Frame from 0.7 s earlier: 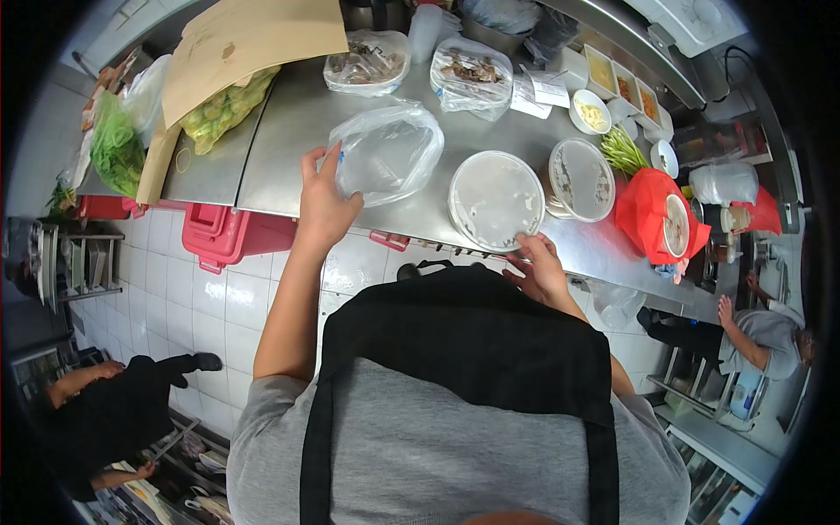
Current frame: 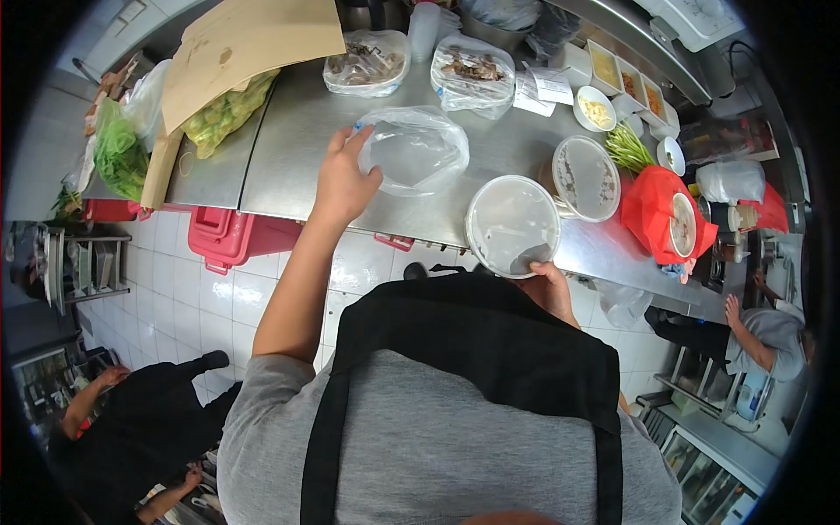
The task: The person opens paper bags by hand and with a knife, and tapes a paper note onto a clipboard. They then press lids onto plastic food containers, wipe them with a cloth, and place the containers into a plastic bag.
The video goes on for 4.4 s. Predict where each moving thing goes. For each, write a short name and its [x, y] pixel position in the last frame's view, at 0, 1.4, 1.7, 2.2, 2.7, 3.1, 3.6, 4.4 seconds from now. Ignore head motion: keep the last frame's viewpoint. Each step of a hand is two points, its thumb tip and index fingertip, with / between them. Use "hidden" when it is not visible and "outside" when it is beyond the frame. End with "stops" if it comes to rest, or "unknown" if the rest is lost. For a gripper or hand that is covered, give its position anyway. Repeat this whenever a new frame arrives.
clear plastic bag: [411, 151] [425, 231] [419, 213] [430, 185] [424, 177] [420, 142] [447, 146] [449, 136]
round lidded plastic food container: [513, 226] [442, 190] [441, 182] [441, 169] stops
left hand: [372, 167]/[370, 127] [414, 243]/[402, 183] [394, 222]/[390, 179] [402, 244]/[406, 239] [436, 189]/[431, 181] [385, 128]/[377, 125] [512, 162]/[522, 138] [481, 172]/[484, 142]
right hand: [534, 265]/[529, 238] [477, 214]/[472, 196] [477, 202]/[472, 190] [468, 231]/[475, 211] [440, 222]/[449, 216] [509, 164]/[507, 154] [498, 104]/[482, 85] [581, 149]/[561, 123]

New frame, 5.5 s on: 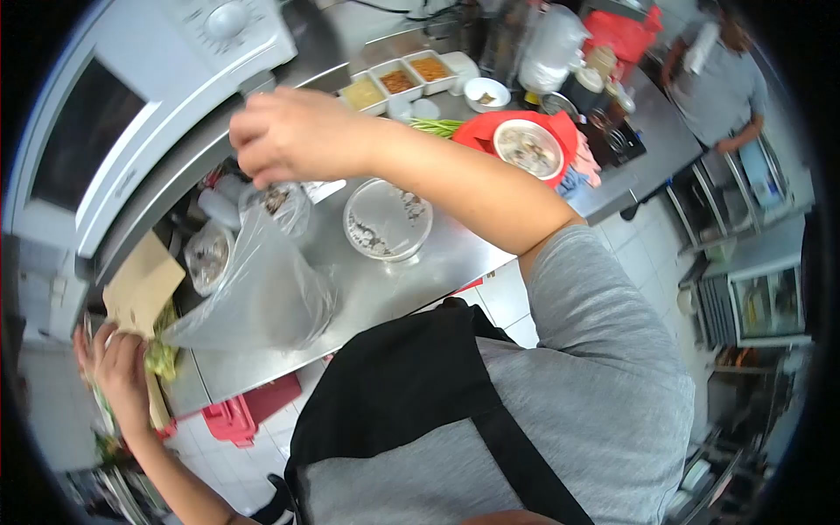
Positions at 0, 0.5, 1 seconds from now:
left hand: [140, 344]/[134, 344] [194, 352]/[181, 354] [549, 214]/[520, 213]
right hand: [264, 188]/[266, 172] [649, 200]/[651, 204] [606, 263]/[609, 258]

